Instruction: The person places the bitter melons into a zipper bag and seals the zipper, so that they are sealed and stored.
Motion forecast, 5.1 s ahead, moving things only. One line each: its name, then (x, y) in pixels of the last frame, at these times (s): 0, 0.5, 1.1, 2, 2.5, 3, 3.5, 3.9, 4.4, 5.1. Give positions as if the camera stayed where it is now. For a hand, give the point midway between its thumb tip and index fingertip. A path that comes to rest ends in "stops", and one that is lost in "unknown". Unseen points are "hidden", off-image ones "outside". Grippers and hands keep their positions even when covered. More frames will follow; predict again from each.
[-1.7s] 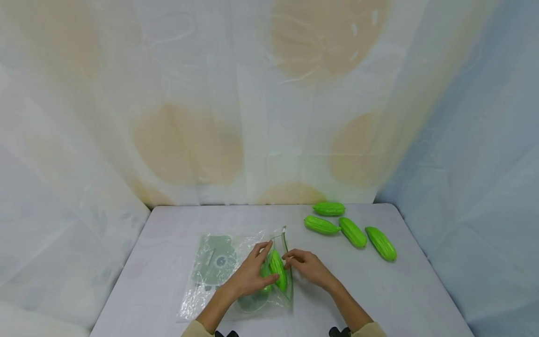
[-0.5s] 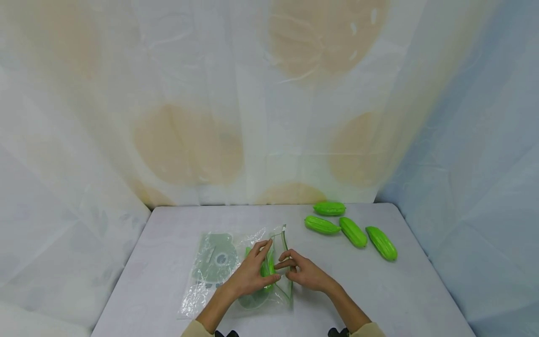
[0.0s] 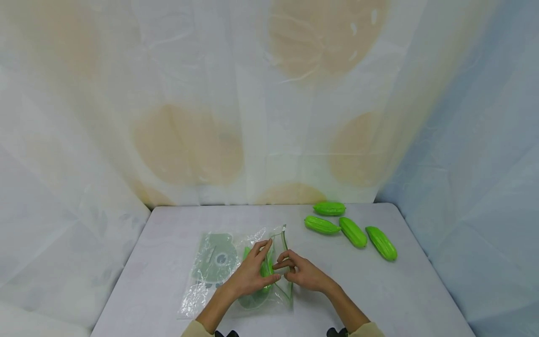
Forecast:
right hand: (283, 268) (282, 269) (283, 268) (303, 255) (327, 246) (350, 239) (371, 239) (378, 241) (381, 243) (383, 245)

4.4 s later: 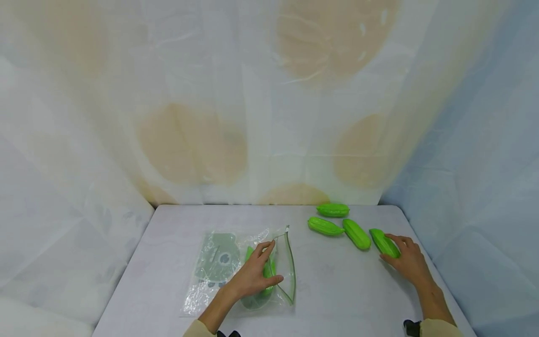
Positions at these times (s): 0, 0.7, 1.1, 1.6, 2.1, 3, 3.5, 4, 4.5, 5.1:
green bitter melon: (385, 244) (386, 244) (386, 245) (386, 245) (386, 243) (379, 238) (369, 237) (360, 237) (349, 239) (342, 240)
right hand: (385, 245) (387, 248) (387, 247) (387, 247) (387, 245) (380, 239) (371, 239) (361, 240) (350, 239) (341, 242)

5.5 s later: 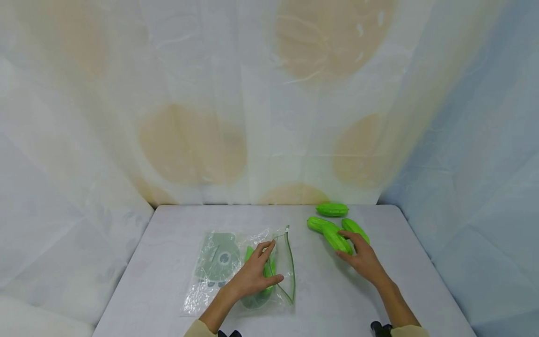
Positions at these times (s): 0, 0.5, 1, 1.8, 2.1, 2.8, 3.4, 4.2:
green bitter melon: (338, 241) (333, 242) (329, 244) (320, 248) (316, 251) (307, 258) (300, 263) (293, 269)
right hand: (338, 241) (334, 243) (331, 245) (322, 251) (318, 253) (310, 259) (303, 264) (294, 268)

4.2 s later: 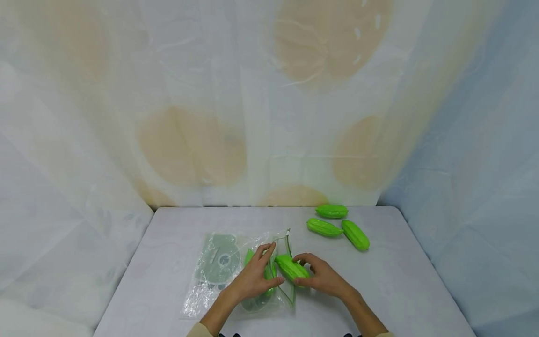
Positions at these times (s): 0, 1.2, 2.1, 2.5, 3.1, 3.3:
green bitter melon: (293, 271) (285, 273) stops

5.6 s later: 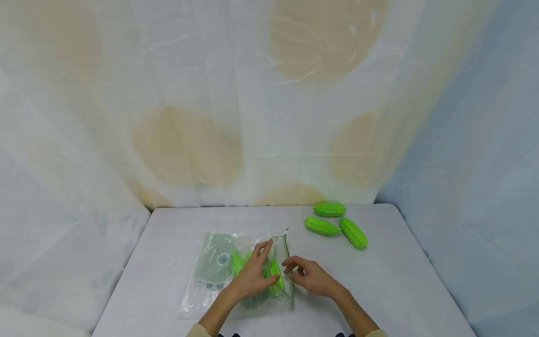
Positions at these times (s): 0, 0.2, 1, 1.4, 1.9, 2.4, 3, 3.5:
right hand: (287, 270) (288, 269) (297, 261) (305, 255) (316, 248) (332, 240) (344, 238) (352, 233)

